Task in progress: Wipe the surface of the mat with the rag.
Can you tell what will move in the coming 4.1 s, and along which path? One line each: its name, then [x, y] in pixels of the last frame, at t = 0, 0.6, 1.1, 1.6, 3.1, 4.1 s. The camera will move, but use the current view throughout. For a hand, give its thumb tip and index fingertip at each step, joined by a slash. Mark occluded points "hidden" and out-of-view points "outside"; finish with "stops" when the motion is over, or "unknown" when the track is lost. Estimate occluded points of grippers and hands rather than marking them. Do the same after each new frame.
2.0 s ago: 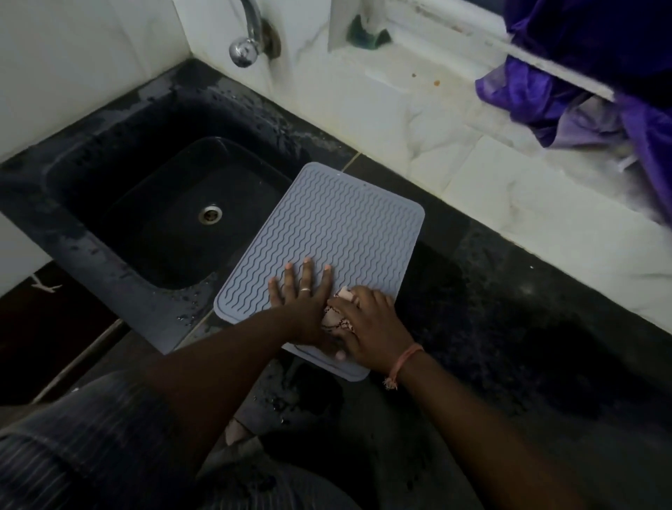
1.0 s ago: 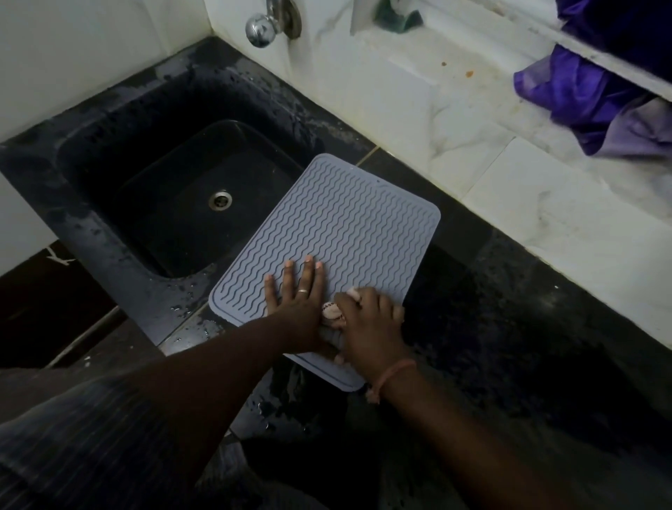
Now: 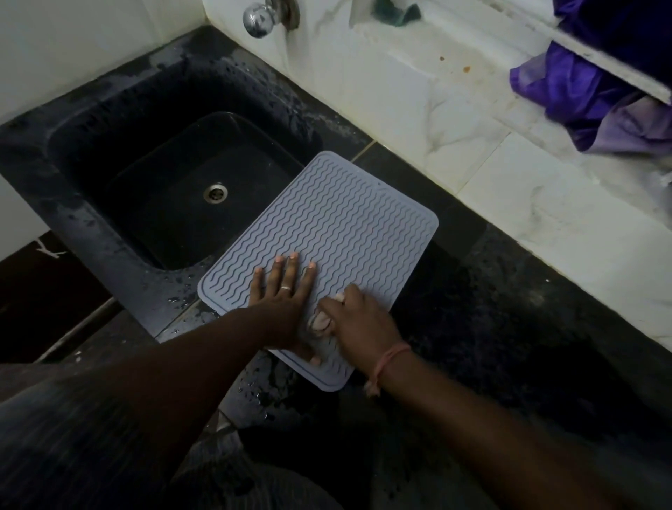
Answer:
pink checkered rag: [326, 317] [340, 293] [368, 302] [328, 364] [367, 312] [378, 245]
left hand: [321, 362]/[309, 261] [316, 370]/[321, 277] [304, 382]/[321, 287] [318, 385]/[320, 283] [284, 378]/[321, 284] [305, 353]/[321, 274]
right hand: [336, 324]/[323, 302] [346, 299]/[346, 280] [376, 311]/[370, 287] [335, 370]/[328, 355] [360, 323]/[365, 309] [382, 257]/[385, 240]

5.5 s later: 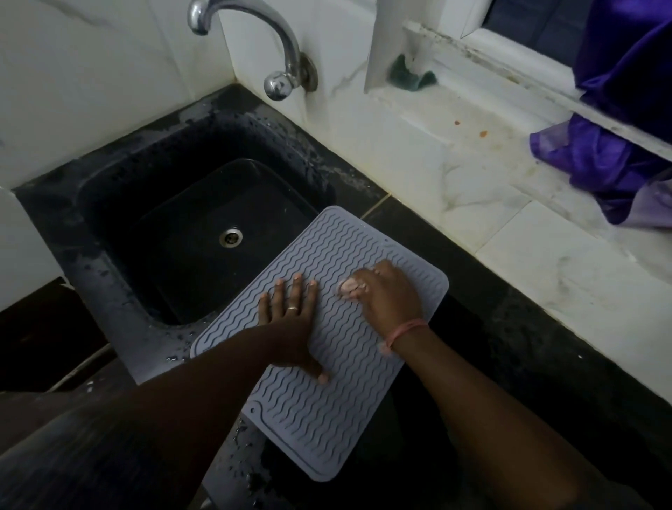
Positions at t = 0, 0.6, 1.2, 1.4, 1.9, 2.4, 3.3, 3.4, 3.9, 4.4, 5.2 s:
pink checkered rag: [354, 288] [333, 310] [397, 268] [383, 260] [364, 211] [394, 239] [375, 238] [383, 245] [354, 213] [392, 245] [376, 225]
left hand: [326, 382]/[313, 281] [327, 380]/[313, 280] [355, 317]/[314, 271] [342, 280]/[317, 254] [323, 220]/[321, 222] [340, 232]/[338, 205] [335, 232]/[335, 206] [335, 231]/[336, 207] [346, 241]/[339, 209] [340, 233]/[342, 207] [365, 246]/[362, 219]
right hand: [362, 292]/[356, 275] [333, 319]/[337, 296] [396, 276]/[402, 263] [384, 270]/[391, 255] [361, 217]/[371, 202] [390, 243]/[407, 230] [379, 251]/[386, 236] [389, 256]/[393, 250] [346, 213]/[352, 205] [377, 256]/[387, 239] [366, 227]/[373, 220]

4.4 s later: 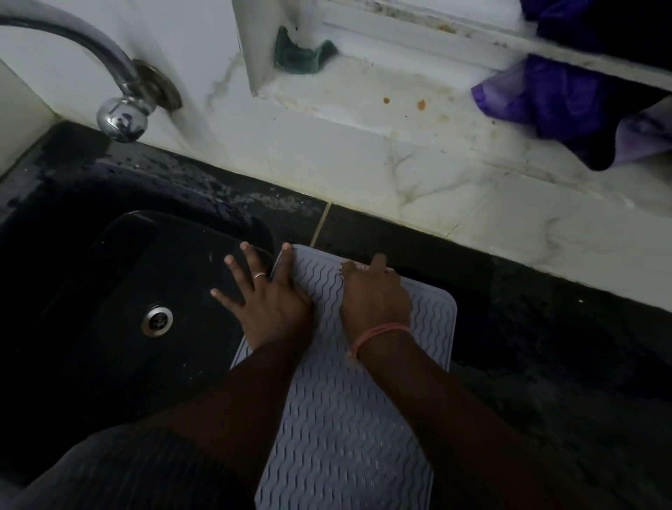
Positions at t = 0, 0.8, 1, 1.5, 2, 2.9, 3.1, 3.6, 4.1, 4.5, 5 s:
pink checkered rag: [362, 268] [335, 253] [367, 268] [344, 260] [367, 286] [364, 284] [321, 259] [344, 274] [334, 271] [374, 296] [372, 297]
left hand: [296, 278]/[284, 244] [334, 284]/[313, 248] [323, 286]/[310, 248] [328, 277]/[312, 249] [316, 286]/[310, 247] [320, 281]/[312, 247] [319, 275]/[299, 244] [319, 282]/[292, 246] [341, 284]/[318, 245] [320, 292]/[322, 248] [351, 295]/[347, 263]
right hand: [351, 289]/[353, 262] [326, 262]/[328, 247] [355, 288]/[361, 260] [345, 265]/[344, 244] [355, 302]/[369, 280] [352, 290]/[369, 261] [319, 278]/[328, 239] [342, 291]/[349, 257] [325, 294]/[335, 251] [366, 318]/[386, 284] [366, 314]/[385, 275]

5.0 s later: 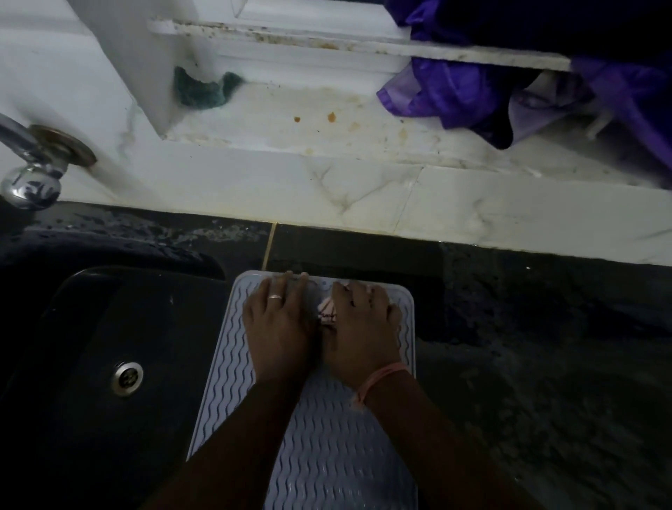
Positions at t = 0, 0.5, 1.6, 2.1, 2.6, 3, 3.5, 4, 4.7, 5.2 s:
pink checkered rag: [328, 309] [333, 293] hidden hidden hidden [440, 313] [411, 323] [427, 360] [424, 349] [423, 384]
left hand: [309, 312]/[300, 280] [321, 318]/[311, 282] [318, 315]/[314, 281] [331, 326]/[326, 283] [325, 306]/[324, 281] [329, 312]/[327, 283] [392, 363]/[391, 285] [391, 362]/[390, 283] stops
right hand: [324, 328]/[338, 284] [332, 305]/[339, 288] [381, 318]/[387, 291] [333, 311]/[338, 286] [404, 322]/[419, 301] [423, 301]/[428, 310] [399, 314]/[411, 311] [403, 353]/[415, 359] [404, 332]/[416, 341] [403, 379]/[413, 382]

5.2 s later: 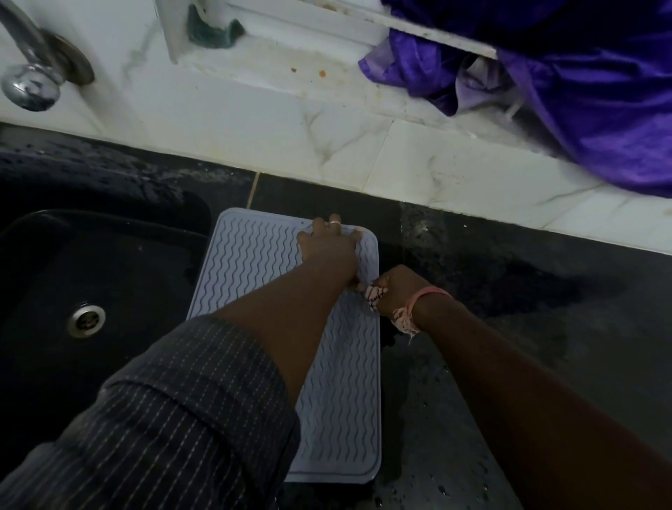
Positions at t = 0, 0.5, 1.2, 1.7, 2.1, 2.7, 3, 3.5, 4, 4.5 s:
pink checkered rag: [385, 304] [386, 311] [396, 319] [390, 367] [396, 385] [397, 421] [392, 412] [387, 507] [368, 487] [289, 475]
left hand: [360, 287]/[356, 226] [358, 334]/[363, 274] [364, 363]/[367, 305] [364, 384]/[363, 315] [356, 423]/[362, 346] [352, 438]/[356, 362] [340, 467]/[348, 387] [346, 476]/[348, 387] [254, 459]/[257, 418] [220, 459]/[236, 428]
right hand: [370, 300]/[377, 304] [370, 309]/[375, 313] [377, 315]/[383, 320] [369, 360]/[380, 368] [379, 383]/[384, 392] [382, 421]/[380, 421] [376, 421]/[372, 409] outside/[371, 509] outside/[351, 472] [309, 489]/[273, 456]

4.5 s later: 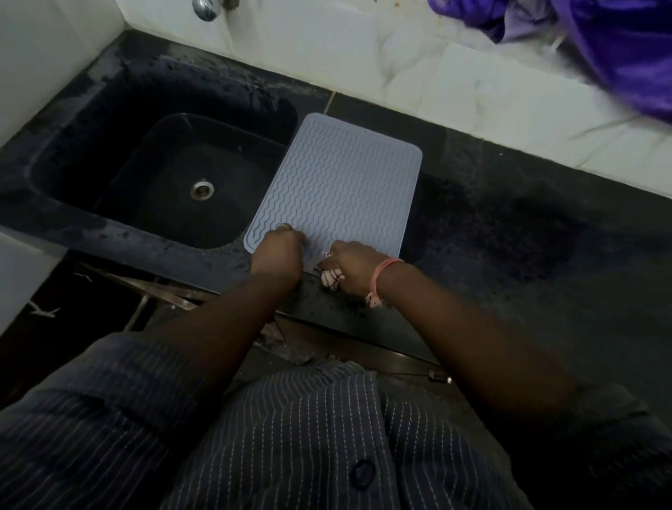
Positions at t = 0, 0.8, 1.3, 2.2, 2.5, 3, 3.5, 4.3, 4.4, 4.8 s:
pink checkered rag: [332, 276] [342, 273] [384, 270] [339, 256] [319, 259] [365, 265] [261, 222] [285, 254] [301, 259] [258, 220]
left hand: [292, 252]/[302, 240] [293, 251]/[300, 237] [288, 251]/[297, 234] [253, 247]/[257, 243] [249, 250]/[253, 250] [248, 249]/[253, 250] [245, 253]/[250, 243] [249, 254]/[242, 256] [248, 252]/[241, 252] [250, 252]/[247, 251]
right hand: [344, 284]/[323, 264] [343, 284]/[335, 270] [391, 279]/[375, 279] [344, 267]/[331, 265] [326, 273]/[306, 260] [369, 275]/[364, 276] [255, 215]/[257, 197] [296, 259]/[281, 250] [316, 264]/[303, 256] [263, 239]/[260, 213]

